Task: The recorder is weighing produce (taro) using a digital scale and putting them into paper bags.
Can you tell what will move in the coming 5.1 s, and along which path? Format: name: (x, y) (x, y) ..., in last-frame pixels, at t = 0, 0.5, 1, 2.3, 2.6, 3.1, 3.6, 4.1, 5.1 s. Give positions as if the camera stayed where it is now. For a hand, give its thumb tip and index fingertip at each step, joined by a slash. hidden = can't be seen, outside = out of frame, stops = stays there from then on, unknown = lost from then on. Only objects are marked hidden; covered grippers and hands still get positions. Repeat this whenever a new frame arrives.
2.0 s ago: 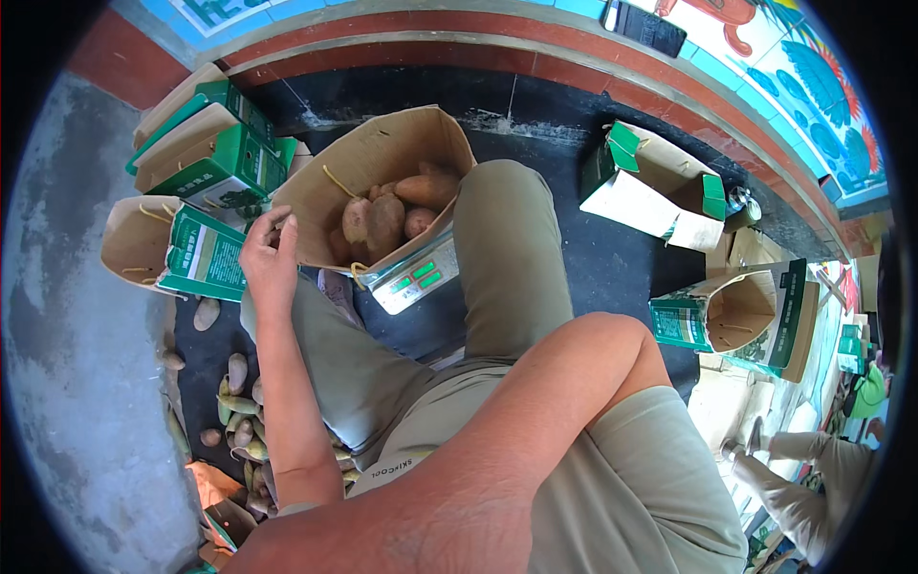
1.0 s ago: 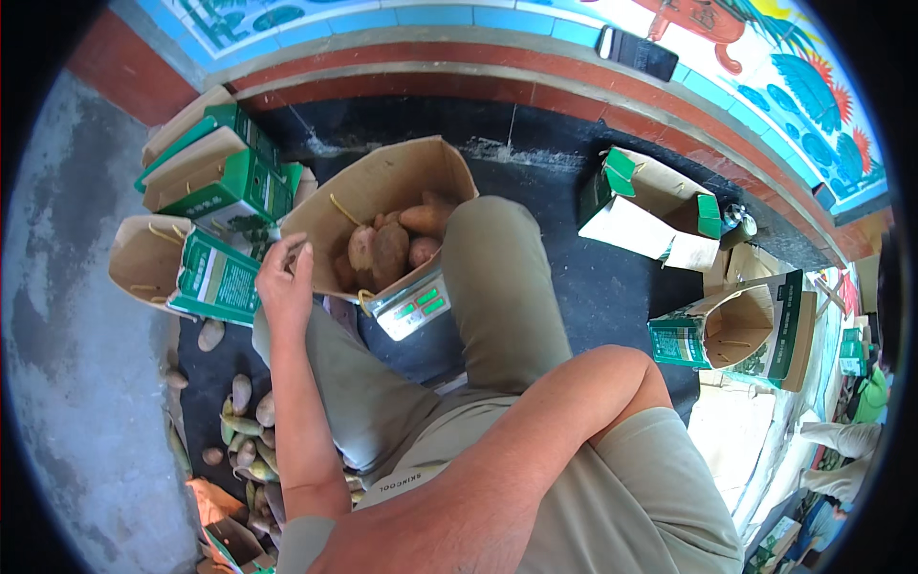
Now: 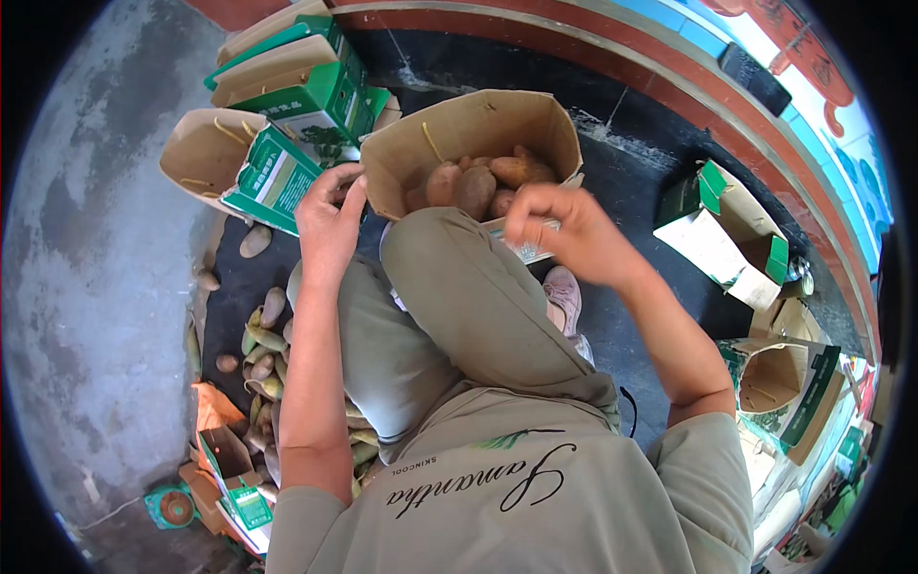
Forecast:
paper bag filled with taro: (470, 158) (462, 160) (463, 168) (687, 355) (687, 355) (687, 355) (690, 352) (695, 372) (676, 383)
left hand: (366, 179)/(363, 169) (489, 221)/(481, 202) (473, 230)/(472, 228) (603, 172)/(606, 168) (493, 133)/(492, 136) (450, 153)/(454, 157) (444, 159)/(445, 162) (441, 157)/(440, 163) (448, 159)/(448, 162)
right hand: (513, 229)/(519, 240) (500, 97)/(501, 82) (499, 117)/(495, 117) (711, 314)/(718, 307) (657, 243)/(661, 236) (601, 284)/(604, 275) (612, 304)/(618, 300) (642, 340)/(650, 320) (738, 375)/(740, 386)

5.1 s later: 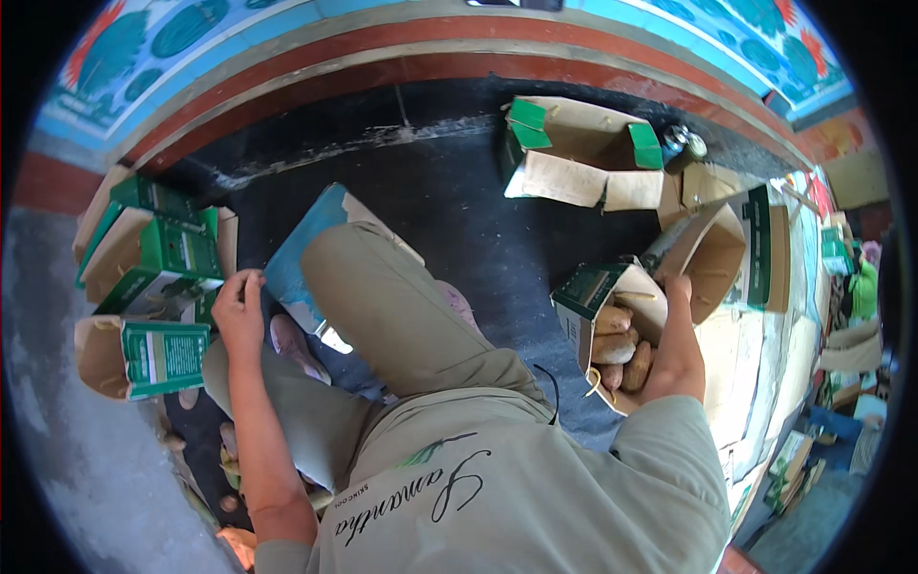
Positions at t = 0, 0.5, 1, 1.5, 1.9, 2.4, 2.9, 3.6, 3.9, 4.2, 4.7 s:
green and brown paper bag with yellow handles: (703, 258) (705, 247) (784, 127) (278, 52) (243, 238) (291, 250) (291, 242) (297, 246) (299, 243) (293, 246) (293, 246)
left hand: (251, 276)/(255, 276) (250, 282)/(252, 281) (247, 282)/(247, 279) (216, 309)/(219, 303) (164, 347)/(162, 337) (176, 335)/(176, 328) (190, 322)/(191, 317) (195, 313)/(202, 309) (202, 306)/(206, 303) (192, 314)/(199, 308) (245, 450)/(253, 445)
right hand: (665, 273)/(674, 279) (702, 242)/(713, 252) (717, 224)/(730, 215) (421, 148)/(421, 135) (350, 203)/(346, 203) (368, 219)/(363, 218) (347, 245)/(341, 250) (345, 244)/(337, 246) (345, 244)/(333, 244) (331, 224)/(313, 211) (335, 218)/(330, 211)

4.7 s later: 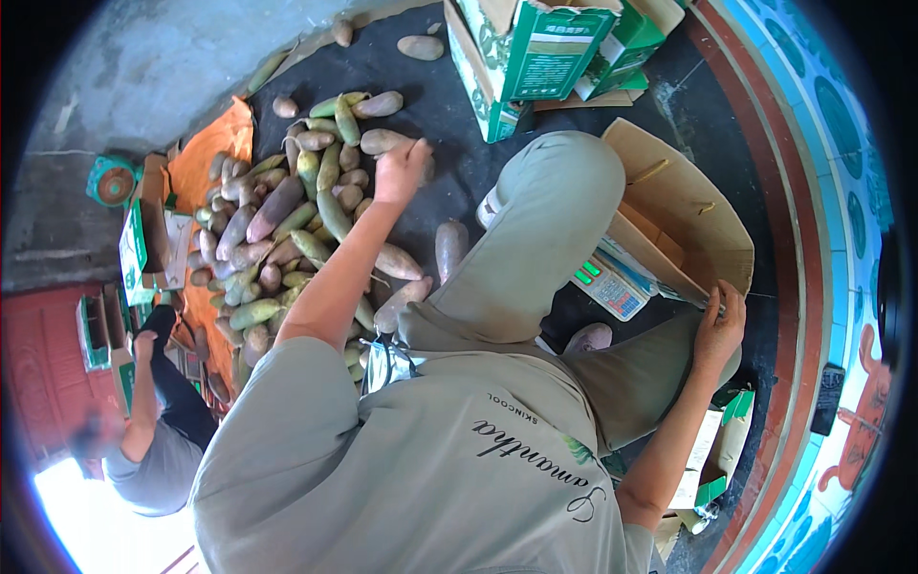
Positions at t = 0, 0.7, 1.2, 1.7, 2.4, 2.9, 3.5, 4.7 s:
oval brown taro: (394, 260) (395, 263) (392, 271) (396, 263) (566, 63) (720, 218) hidden hidden
left hand: (423, 145)/(425, 152) (414, 279)/(415, 259) (417, 283)/(420, 279) (400, 265)/(402, 249) (445, 56)/(427, 34) (677, 177)/(673, 143) (677, 237)/(682, 227) (373, 280)/(365, 281)
right hand: (721, 291)/(725, 285) (679, 277)/(687, 267) (668, 282)/(680, 268) (658, 281)/(669, 261) (657, 265)/(655, 260) (658, 262)/(656, 257) (664, 262)/(660, 259) (674, 275)/(683, 266)

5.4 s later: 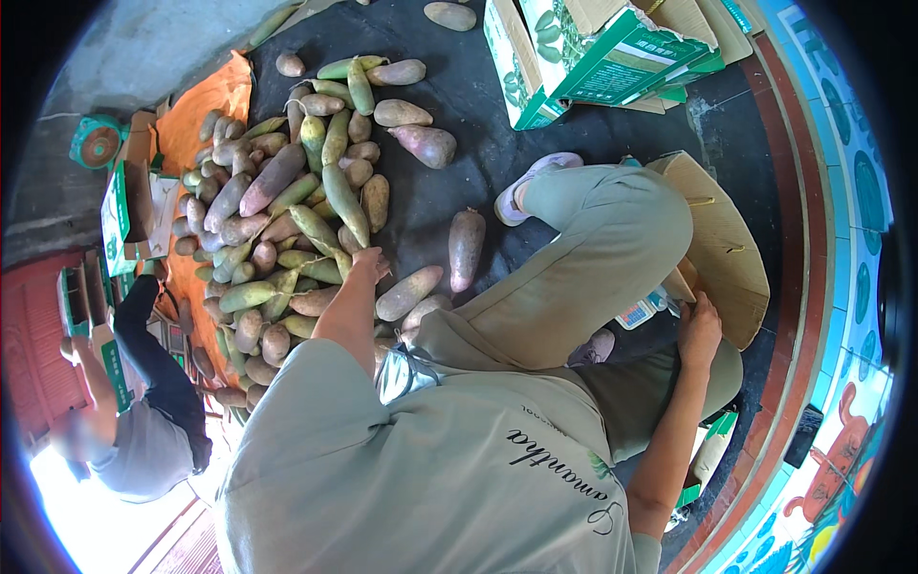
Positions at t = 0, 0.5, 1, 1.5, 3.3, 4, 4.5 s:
long green root vegetable: (346, 204) (387, 179) (412, 166) (406, 164) hidden hidden hidden
left hand: (383, 248)/(380, 250) (398, 218)/(384, 227) (431, 219)/(424, 218) (451, 195)/(452, 199) (729, 267)/(716, 262) (683, 257)/(672, 248) (676, 257)/(669, 248)
right hand: (687, 308)/(702, 297) (687, 305)/(701, 296) (686, 309)/(700, 298) (683, 313)/(693, 304) (678, 295)/(687, 290) (672, 286)/(671, 283) (671, 286)/(670, 282)

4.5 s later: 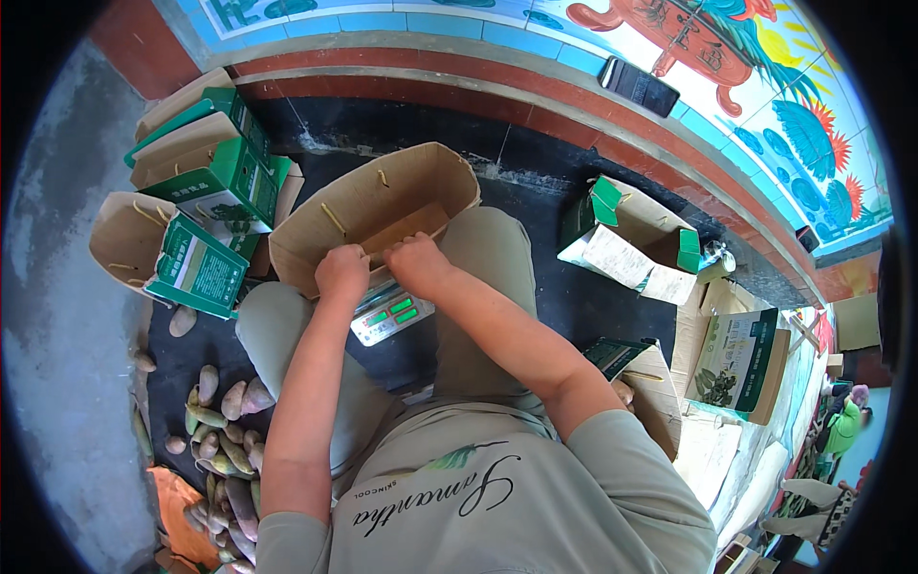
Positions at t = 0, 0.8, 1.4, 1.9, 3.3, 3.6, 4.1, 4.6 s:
left hand: (370, 259)/(364, 261) (370, 257)/(365, 259) (364, 248)/(361, 251) (363, 257)/(361, 258) (341, 238)/(337, 226) (232, 478)/(179, 456) outside outside

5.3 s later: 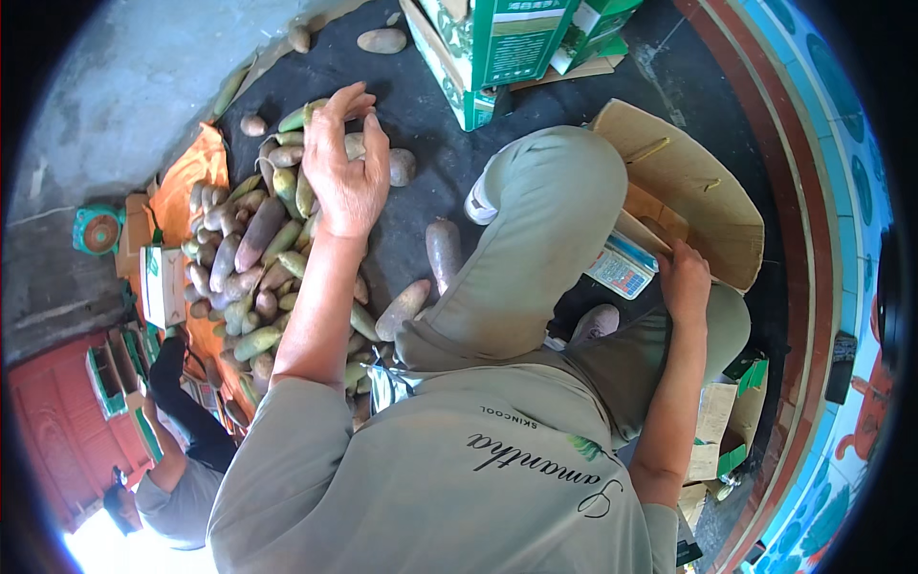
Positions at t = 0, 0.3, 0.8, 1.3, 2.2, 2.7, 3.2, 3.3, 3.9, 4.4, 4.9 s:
tapered brown taro: hidden hidden (412, 198) (412, 198) (412, 198) (445, 204) (458, 127) (485, 78) (707, 210) (661, 209) (651, 205)
left hand: (374, 120)/(365, 90) (383, 193)/(379, 183) (393, 273)/(389, 269) (394, 263)/(391, 252) (449, 217)/(453, 193) (441, 234)/(441, 200) (436, 151)/(406, 111) (452, 108)/(412, 62) (663, 199)/(679, 148) (645, 213)/(655, 182) (667, 145)/(676, 132)
right hand: (666, 259)/(673, 248) (668, 260)/(676, 249) (669, 260)/(680, 244) (669, 259)/(680, 246) (668, 269)/(674, 250) (662, 263)/(671, 248) (649, 257)/(660, 251) (649, 255)/(660, 249) (651, 245)/(649, 239) (647, 245)/(646, 237) (652, 251)/(653, 246)

